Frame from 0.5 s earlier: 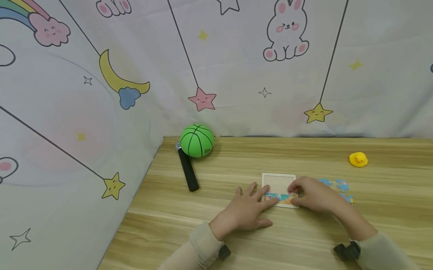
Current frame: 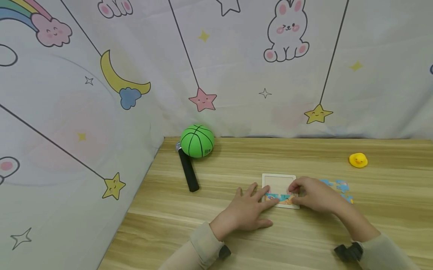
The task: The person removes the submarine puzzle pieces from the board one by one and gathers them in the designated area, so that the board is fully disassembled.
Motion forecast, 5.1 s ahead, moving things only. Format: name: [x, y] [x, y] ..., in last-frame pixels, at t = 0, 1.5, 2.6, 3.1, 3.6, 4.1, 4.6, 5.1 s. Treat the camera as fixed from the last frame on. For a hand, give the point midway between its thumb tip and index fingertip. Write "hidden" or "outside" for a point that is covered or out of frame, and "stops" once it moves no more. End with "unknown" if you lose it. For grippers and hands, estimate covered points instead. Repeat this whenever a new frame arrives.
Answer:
orange and teal corner puzzle piece: [291, 200] [336, 209] [354, 217] stops
right hand: [284, 196] [330, 200] [343, 204] [317, 198] [287, 196] [278, 201] [279, 201] [280, 197]

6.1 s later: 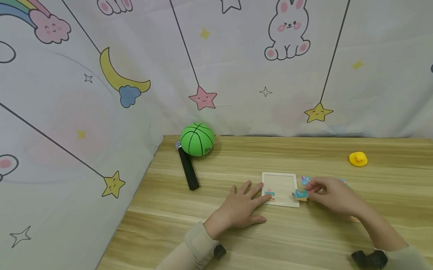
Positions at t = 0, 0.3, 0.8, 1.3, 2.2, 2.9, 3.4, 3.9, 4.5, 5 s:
teal edge puzzle piece: [301, 195] [314, 198] [330, 207] [330, 211] stops
pink, blue and orange corner puzzle piece: [270, 195] [270, 195] [270, 195] [270, 195] [270, 195] [270, 195] [269, 195] [269, 195] [271, 196] [285, 196]
right hand: [300, 192] [312, 194] [327, 203] [328, 206] [304, 197] [270, 192] [264, 194] [265, 193] [268, 189] [282, 189]

